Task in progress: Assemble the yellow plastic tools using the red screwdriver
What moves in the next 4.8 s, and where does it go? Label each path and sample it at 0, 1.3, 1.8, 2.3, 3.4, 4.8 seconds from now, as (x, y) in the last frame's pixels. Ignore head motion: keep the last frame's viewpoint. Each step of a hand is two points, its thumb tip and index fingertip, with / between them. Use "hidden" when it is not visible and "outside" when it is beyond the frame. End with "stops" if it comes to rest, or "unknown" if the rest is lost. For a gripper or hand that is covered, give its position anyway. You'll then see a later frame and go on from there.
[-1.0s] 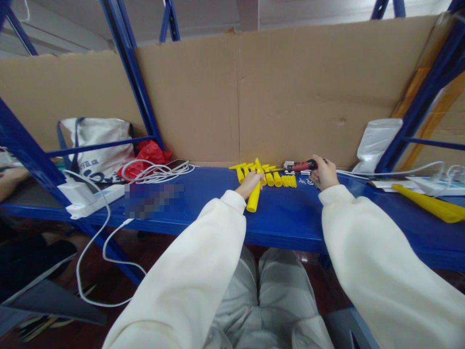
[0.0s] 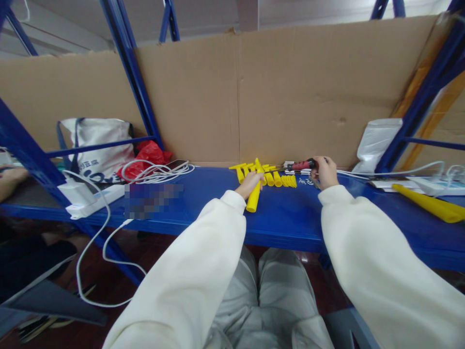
red and black screwdriver: (299, 166) hidden hidden (299, 166) hidden (277, 190)

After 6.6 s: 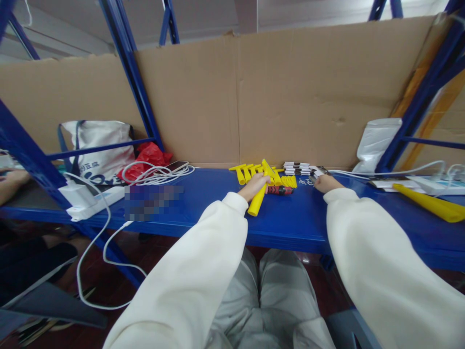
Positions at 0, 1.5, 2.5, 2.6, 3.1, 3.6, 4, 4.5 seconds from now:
yellow T-shaped plastic tool: (259, 194) (295, 182) (256, 184) (254, 187) stops
left hand: (270, 182)/(269, 182) (301, 174)/(303, 172) (264, 175)/(262, 168) (262, 176)/(260, 169) stops
right hand: (311, 182)/(314, 182) (318, 173)/(314, 175) (306, 187)/(296, 187) (307, 187)/(297, 186) (318, 183)/(311, 186) (317, 185)/(312, 188) (316, 184)/(309, 187) (311, 185)/(306, 188)

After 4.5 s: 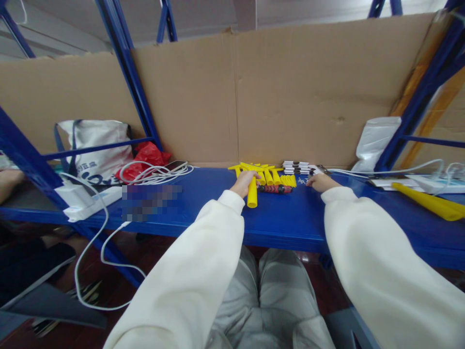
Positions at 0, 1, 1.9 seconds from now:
red and black screwdriver: (275, 189) (275, 189) (293, 174)
right hand: (310, 184)/(305, 187) (282, 187)/(285, 190) (300, 153)/(306, 166)

